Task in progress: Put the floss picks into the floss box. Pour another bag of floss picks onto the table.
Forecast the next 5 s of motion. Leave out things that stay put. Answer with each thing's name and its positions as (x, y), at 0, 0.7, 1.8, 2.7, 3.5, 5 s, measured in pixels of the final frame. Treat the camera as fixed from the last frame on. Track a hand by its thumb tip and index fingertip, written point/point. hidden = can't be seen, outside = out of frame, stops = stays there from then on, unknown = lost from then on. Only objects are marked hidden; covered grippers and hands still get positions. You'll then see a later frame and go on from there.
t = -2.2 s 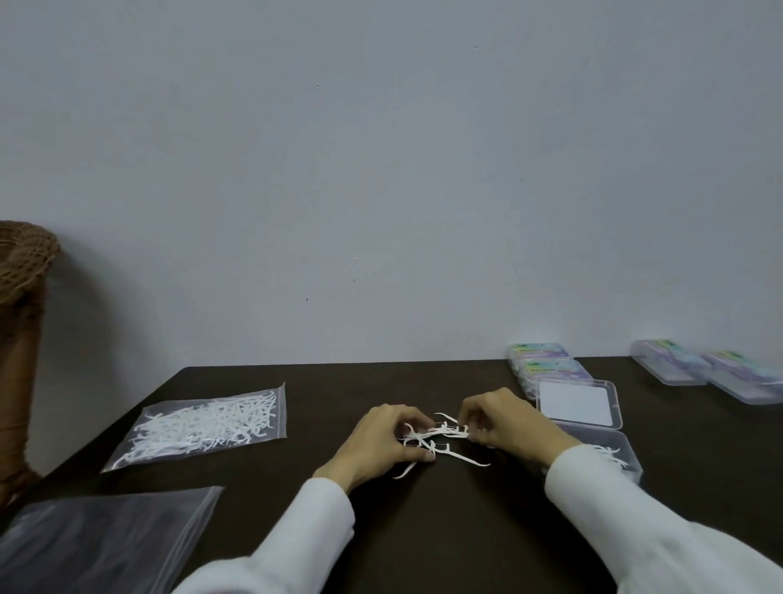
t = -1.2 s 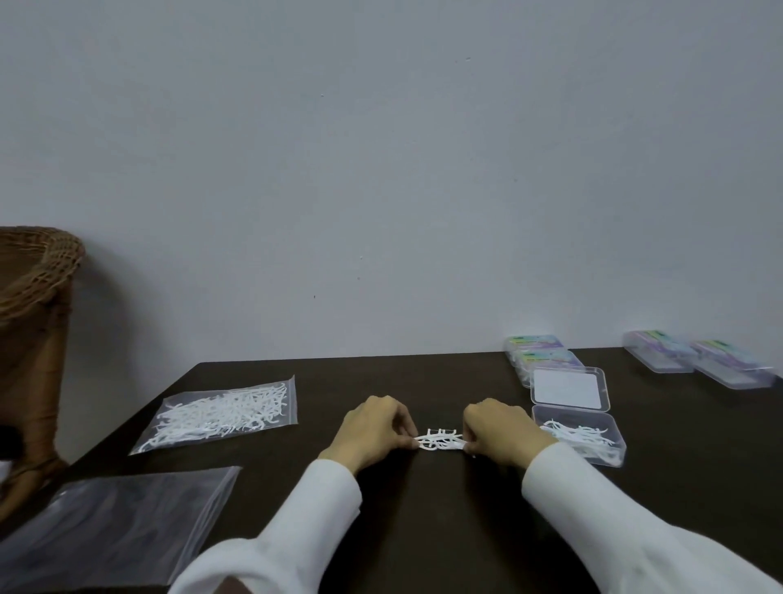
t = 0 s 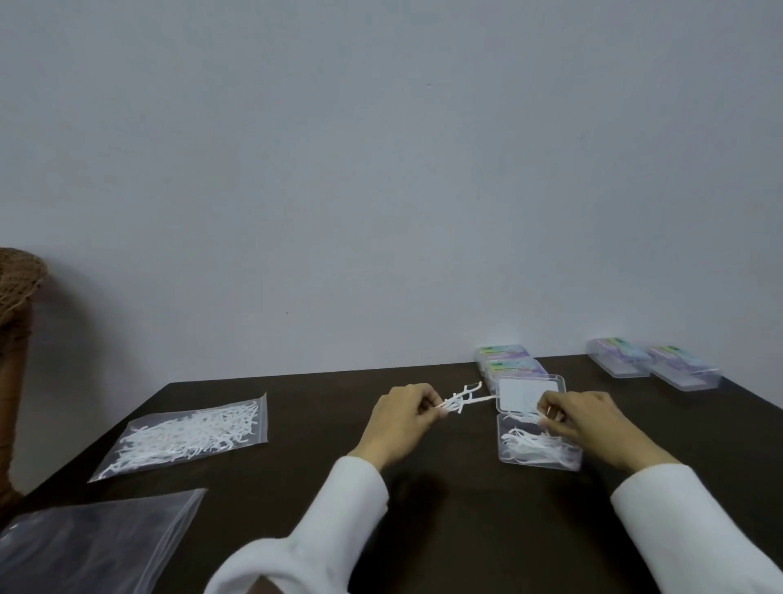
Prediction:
bunch of white floss picks: (460, 400) (534, 409) (536, 428) hidden hidden hidden
clear zip bag of floss picks: (187, 437) (187, 437) (187, 437) (187, 437) (212, 429) (309, 363)
left hand: (448, 405)/(444, 407) (515, 400)/(510, 399) (505, 415)/(513, 399) (451, 432)/(469, 413) (183, 425)/(189, 409) (279, 360)/(306, 366)
right hand: (534, 417)/(535, 413) (563, 411)/(554, 394) (550, 419)/(549, 411) (493, 426)/(476, 422) (275, 425)/(270, 414) (328, 272)/(319, 275)

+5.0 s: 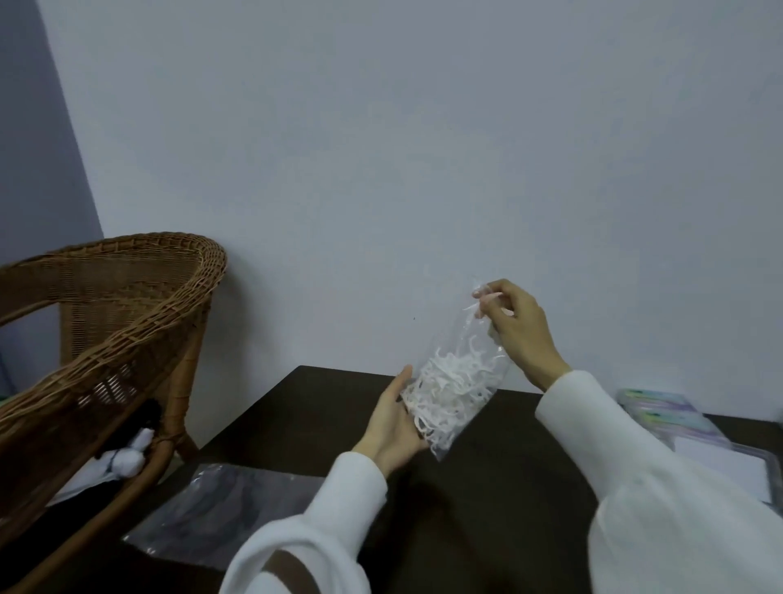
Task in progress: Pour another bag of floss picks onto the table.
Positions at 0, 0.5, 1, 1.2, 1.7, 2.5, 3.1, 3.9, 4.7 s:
clear zip bag of floss picks: (454, 382) (475, 434) (479, 450) (483, 456) (482, 457) (483, 457) (507, 455) (538, 464) (520, 446)
left hand: (421, 373)/(443, 382) (441, 417)/(415, 401) (563, 444)/(553, 438) (568, 467)/(556, 456) (550, 477)/(549, 466) (550, 455)/(545, 481) (507, 420)/(504, 442) (538, 518)/(499, 434) (511, 460)/(500, 409)
right hand: (485, 293)/(475, 296) (539, 416)/(528, 408) (553, 455)/(548, 452) (561, 465)/(551, 464) (554, 474)/(547, 473) (549, 466)/(544, 487) (579, 467)/(583, 492) (596, 442)/(586, 456) (551, 471)/(559, 437)

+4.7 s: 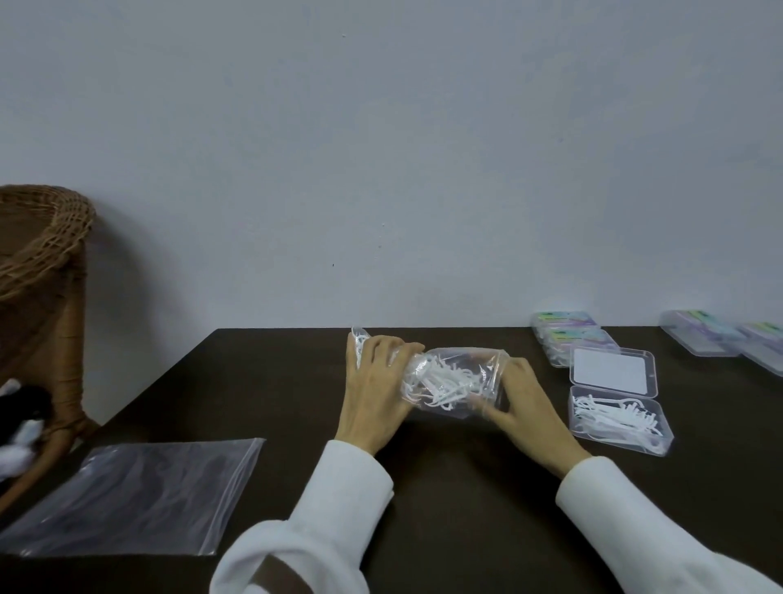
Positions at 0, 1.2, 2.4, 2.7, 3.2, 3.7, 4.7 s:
clear zip bag of floss picks: (434, 377) (393, 363) (401, 359) (430, 372) (438, 375) (421, 368) (409, 355)
bunch of white floss picks: hidden (486, 389) (486, 432) (486, 432) (486, 432) (486, 432) hidden
bunch of white floss picks: hidden hidden hidden hidden (466, 381) (486, 367) hidden
left hand: (429, 392)/(417, 345) (380, 373)/(367, 339) (393, 367)/(372, 336) (433, 381)/(411, 342) (437, 381)/(416, 345) (417, 376)/(400, 342) (405, 364)/(381, 329)
right hand: (464, 396)/(471, 364) (496, 395)/(494, 396) (489, 380)/(480, 377) (459, 391)/(453, 362) (472, 396)/(467, 381) (482, 374)/(485, 370) (480, 378)/(471, 364)

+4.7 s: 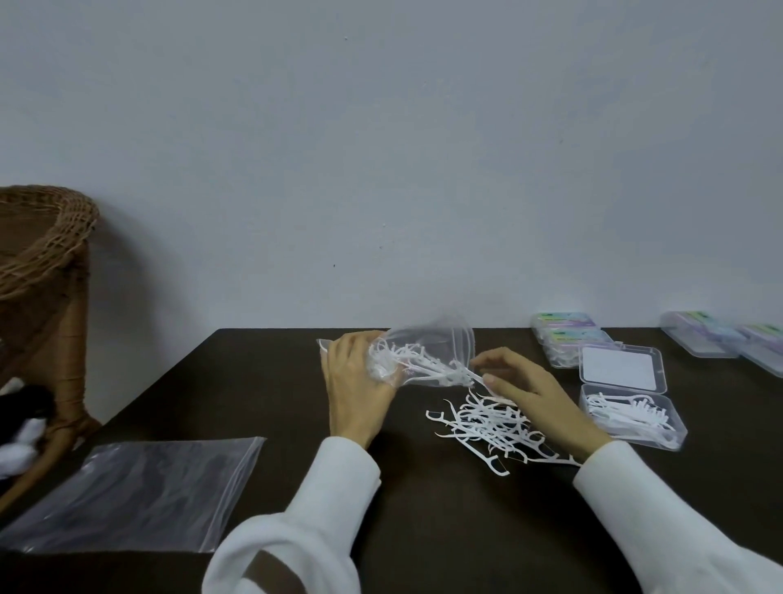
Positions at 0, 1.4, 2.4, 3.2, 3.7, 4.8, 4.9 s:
clear zip bag of floss picks: (409, 355) (385, 351) (431, 365) (442, 373) (411, 360) (447, 371) (448, 372)
left hand: (405, 364)/(381, 329) (382, 361)/(356, 336) (373, 384)/(392, 331) (414, 381)/(404, 336) (385, 370)/(372, 327) (427, 383)/(408, 340) (432, 386)/(411, 339)
right hand: (479, 378)/(470, 364) (487, 405)/(479, 395) (476, 402)/(470, 343) (452, 413)/(453, 393) (472, 381)/(470, 391) (462, 385)/(459, 361) (459, 391)/(455, 361)

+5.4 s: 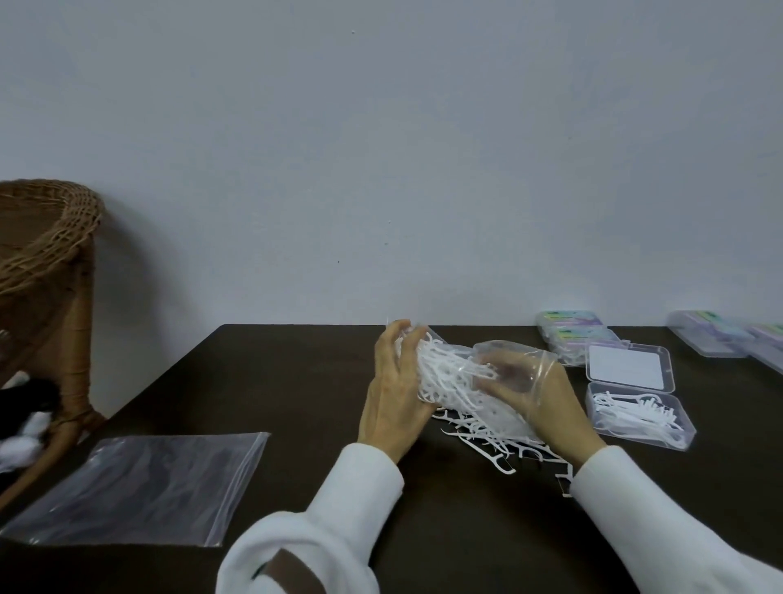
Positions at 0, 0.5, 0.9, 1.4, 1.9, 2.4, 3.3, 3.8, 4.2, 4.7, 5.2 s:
clear zip bag of floss picks: (467, 376) (459, 377) (425, 361) (379, 347) (401, 345) (423, 356) (443, 355) (446, 368) (443, 372) (457, 382) (406, 357)
bunch of white floss picks: hidden hidden hidden hidden hidden hidden hidden hidden hidden (473, 390) (483, 375)
left hand: (442, 386)/(426, 326) (422, 387)/(421, 331) (392, 372)/(385, 325) (358, 357)/(335, 323) (370, 361)/(351, 327) (390, 367)/(380, 324) (396, 378)/(379, 316) (410, 379)/(416, 327) (404, 385)/(399, 326) (412, 394)/(426, 326) (377, 371)/(374, 327)
right hand: (472, 386)/(471, 361) (461, 408)/(459, 383) (477, 389)/(476, 375) (497, 410)/(489, 394) (490, 368)/(479, 362) (482, 398)/(481, 392) (498, 363)/(485, 355) (462, 397)/(451, 368) (460, 395)/(452, 370) (464, 402)/(465, 391) (485, 385)/(482, 379)

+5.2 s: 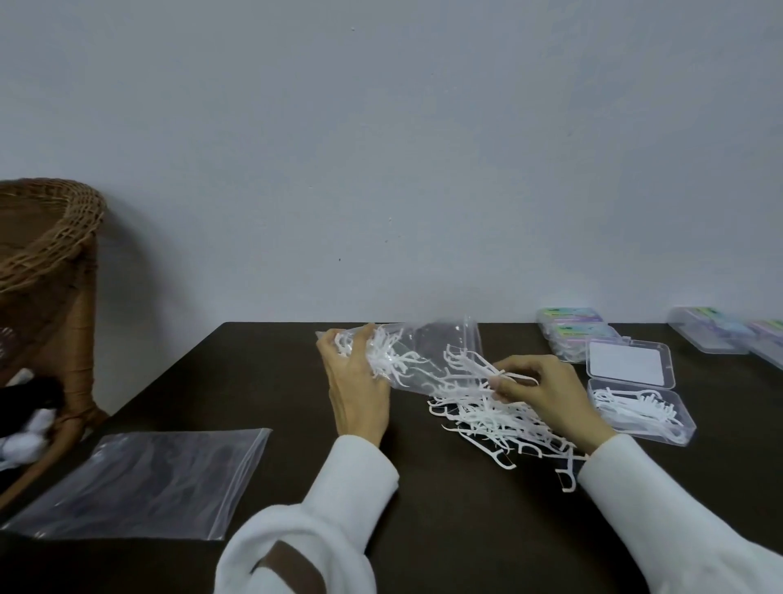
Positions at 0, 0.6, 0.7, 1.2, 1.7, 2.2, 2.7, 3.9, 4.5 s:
clear zip bag of floss picks: (406, 354) (373, 336) (377, 336) (432, 341) (438, 342) (446, 356) (445, 361) (444, 367) (452, 367)
bunch of white floss picks: (483, 371) (500, 395) hidden hidden hidden hidden hidden hidden hidden
left hand: (378, 367)/(374, 324) (353, 354)/(332, 329) (357, 353)/(337, 330) (388, 384)/(387, 317) (376, 378)/(395, 317) (390, 380)/(404, 315) (402, 381)/(421, 321) (424, 387)/(422, 328) (411, 385)/(431, 327)
right hand: (485, 381)/(483, 375) (499, 398)/(495, 386) (496, 392)/(494, 376) (493, 356)/(487, 348) (494, 355)/(492, 346) (480, 383)/(470, 373) (469, 380)/(478, 366) (457, 391)/(448, 371) (465, 386)/(458, 374)

